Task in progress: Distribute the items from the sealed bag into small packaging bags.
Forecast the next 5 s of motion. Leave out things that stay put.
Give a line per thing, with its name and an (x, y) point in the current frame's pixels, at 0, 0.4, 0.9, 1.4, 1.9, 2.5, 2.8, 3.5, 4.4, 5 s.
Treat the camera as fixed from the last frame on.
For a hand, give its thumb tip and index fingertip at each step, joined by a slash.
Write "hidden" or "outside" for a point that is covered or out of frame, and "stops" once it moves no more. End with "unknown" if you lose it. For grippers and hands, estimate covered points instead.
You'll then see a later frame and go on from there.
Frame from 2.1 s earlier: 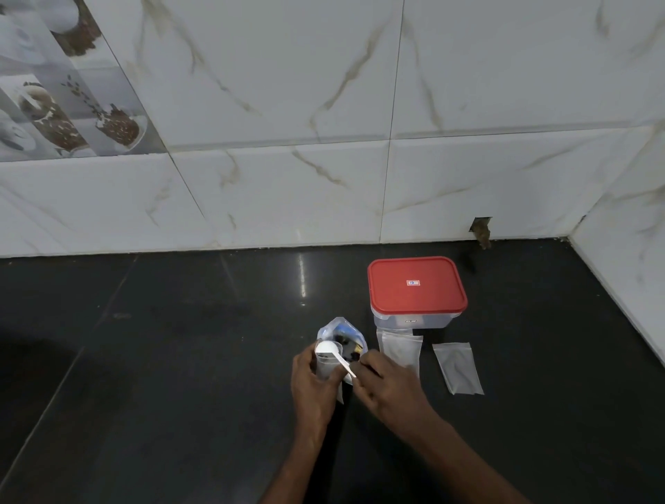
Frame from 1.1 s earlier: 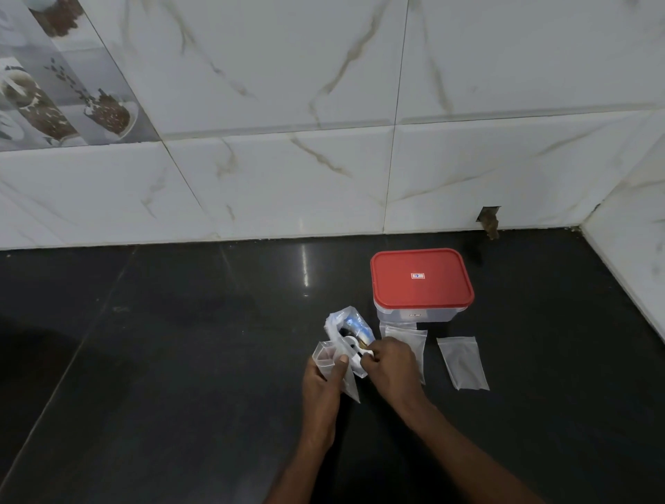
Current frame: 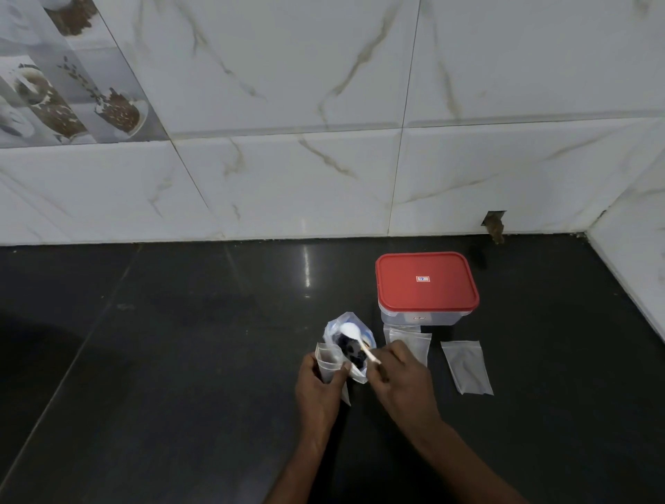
white plastic scoop: (355, 336) (355, 344) (358, 346) (364, 341) (331, 353) (361, 336) (359, 347) hidden (355, 344) hidden
small clear zip bag: (330, 366) (323, 364) (325, 361) (323, 364) (326, 366) (325, 363) (332, 360) (362, 350) (386, 354) (390, 366)
left hand: (346, 365)/(332, 357) (339, 361)/(333, 352) (345, 358)/(341, 349) (343, 363)/(338, 355) (342, 372)/(335, 355) (345, 365)/(332, 353) (349, 362)/(331, 346) (368, 372)/(363, 349) (377, 359)/(377, 355) (370, 349)/(374, 351)
right hand: (371, 361)/(370, 357) (357, 373)/(362, 372) (375, 356)/(370, 360) (384, 351)/(380, 357) (354, 380)/(350, 373) (374, 355)/(370, 355) (368, 345)/(379, 337) (383, 326)/(378, 310) (389, 348)/(385, 337) (383, 344)/(382, 341)

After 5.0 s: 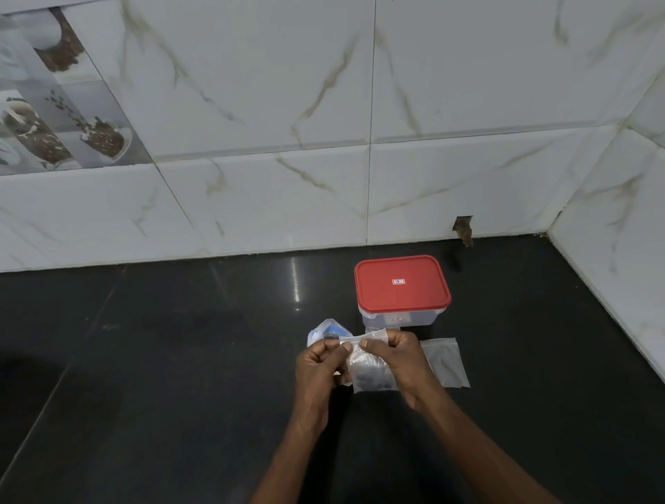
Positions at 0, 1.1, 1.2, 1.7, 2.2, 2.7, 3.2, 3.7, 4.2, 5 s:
left hand: (350, 348)/(354, 349) (351, 351)/(354, 350) (351, 352)/(352, 350) (351, 356)/(356, 359) (339, 351)/(347, 355) (356, 351)/(355, 341) (359, 351)/(347, 325) (358, 348)/(343, 328) (362, 351)/(341, 323) (364, 352)/(346, 324)
right hand: (362, 343)/(361, 340) (360, 345)/(361, 341) (361, 345)/(363, 341) (356, 349)/(357, 353) (378, 341)/(374, 341) (374, 342)/(371, 344) (366, 344)/(361, 346) (374, 342)/(372, 348) (368, 346)/(363, 349) (367, 347)/(363, 348)

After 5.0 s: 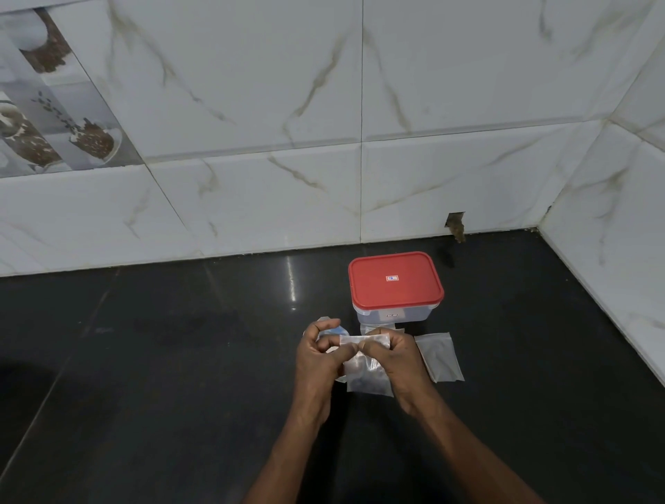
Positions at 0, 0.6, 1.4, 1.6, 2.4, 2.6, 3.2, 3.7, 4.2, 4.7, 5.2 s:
small clear zip bag: (367, 366) (374, 366) (362, 362) (366, 357) (385, 354) (380, 374) stops
small clear zip bag: (439, 357) (439, 357) (439, 357) (439, 357) (439, 357) (442, 349) (371, 356) (342, 380) (342, 367) (339, 366) (328, 355)
left hand: (358, 348)/(340, 321) (354, 352)/(350, 333) (344, 351)/(347, 357) (347, 344)/(350, 346) (395, 419)/(399, 386) (391, 420)/(398, 386) (360, 352)/(365, 349) (336, 350)/(333, 324) (344, 349)/(353, 348) (337, 361)/(344, 344) (363, 365)/(342, 315)
right hand: (361, 343)/(357, 344) (365, 346)/(363, 347) (369, 348)/(369, 350) (374, 343)/(373, 339) (424, 351)/(424, 343) (450, 358)/(459, 348) (380, 364)/(384, 349) (360, 355)/(361, 360) (355, 355)/(354, 356) (361, 354)/(358, 353) (358, 340)/(351, 336)

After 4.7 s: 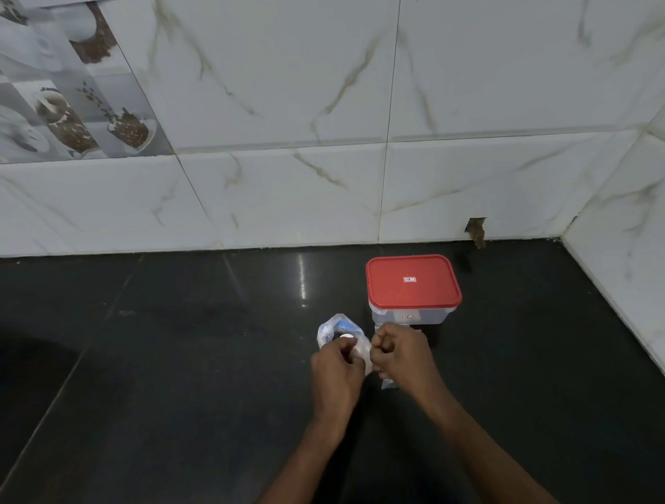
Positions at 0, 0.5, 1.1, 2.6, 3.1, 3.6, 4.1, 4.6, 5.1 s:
white plastic scoop: (352, 343) (352, 343) (352, 343) (363, 342) (357, 325) (362, 331) (346, 336) (351, 326) (347, 329)
small clear zip bag: (365, 356) (353, 345) (322, 329) (349, 350) (331, 341) (332, 345) (336, 337) (336, 333) (333, 339)
left hand: (353, 357)/(360, 340) (378, 363)/(360, 312) (338, 347)/(315, 312) (352, 360)/(345, 353) (351, 362)/(320, 339) (350, 362)/(316, 342) (352, 361)/(326, 339) (351, 359)/(324, 337) (340, 358)/(324, 346)
right hand: (376, 352)/(374, 350) (374, 338)/(368, 334) (381, 331)/(382, 339) (377, 338)/(373, 342) (385, 328)/(376, 327) (388, 335)/(379, 334) (367, 338)/(361, 337) (376, 347)/(373, 339) (369, 375)/(363, 358)

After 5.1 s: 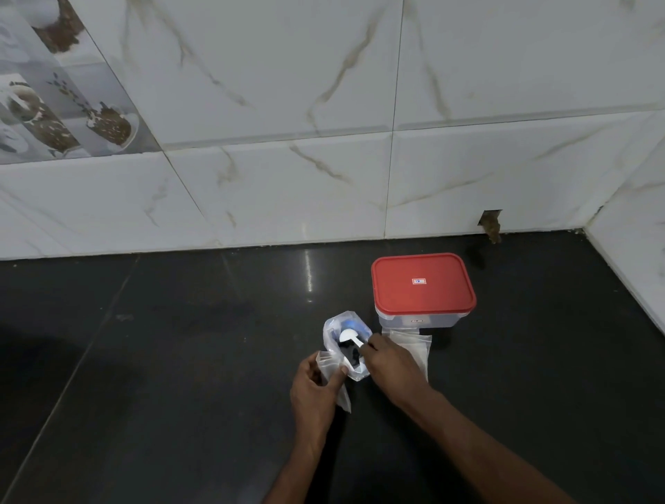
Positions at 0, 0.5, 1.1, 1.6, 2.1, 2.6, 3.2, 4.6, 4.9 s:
white plastic scoop: (352, 337) (354, 342) (367, 344) (352, 349) (347, 361) (347, 359) (361, 346) (369, 338) (365, 337)
small clear zip bag: (332, 374) (341, 372) (339, 374) (343, 373) (343, 378) (342, 377) (362, 399) (351, 393) (360, 400)
left hand: (345, 368)/(327, 355) (348, 367)/(337, 355) (350, 374)/(333, 356) (361, 376)/(338, 353) (361, 377)/(337, 352) (360, 377)/(336, 352) (372, 397)/(356, 375) (363, 391)/(348, 371) (370, 393)/(356, 377)
right hand: (376, 384)/(370, 368) (369, 351)/(367, 350) (390, 351)/(387, 352) (378, 356)/(372, 357) (375, 391)/(368, 379) (375, 379)/(369, 368) (382, 348)/(373, 335) (396, 340)/(391, 343) (386, 351)/(380, 346)

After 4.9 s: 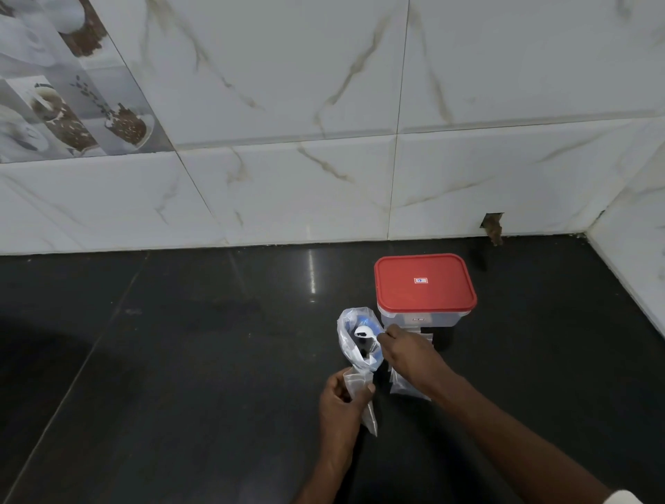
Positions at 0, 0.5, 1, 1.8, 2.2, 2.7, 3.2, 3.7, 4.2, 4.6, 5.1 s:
white plastic scoop: (367, 334) (362, 336) (368, 347) (374, 335) (353, 358) (347, 356) (376, 343) stops
small clear zip bag: (361, 395) (355, 387) (358, 386) (347, 382) (345, 378) (344, 378) (346, 381) (350, 389) (359, 383) (363, 380) (369, 389)
left hand: (371, 387)/(357, 372) (365, 380)/(359, 372) (368, 376)/(362, 369) (361, 380)/(347, 360) (360, 382)/(343, 358) (359, 379)/(339, 357) (355, 389)/(339, 360) (359, 392)/(343, 361) (357, 405)/(357, 390) (361, 407)/(361, 389) (356, 385)/(361, 381)
right hand: (388, 347)/(382, 343) (395, 371)/(385, 356) (384, 354)/(383, 349) (400, 335)/(393, 339) (373, 374)/(370, 371) (377, 383)/(373, 373) (397, 344)/(397, 337) (367, 388)/(358, 385) (373, 379)/(373, 352) (385, 395)/(379, 353) (375, 380)/(372, 375)

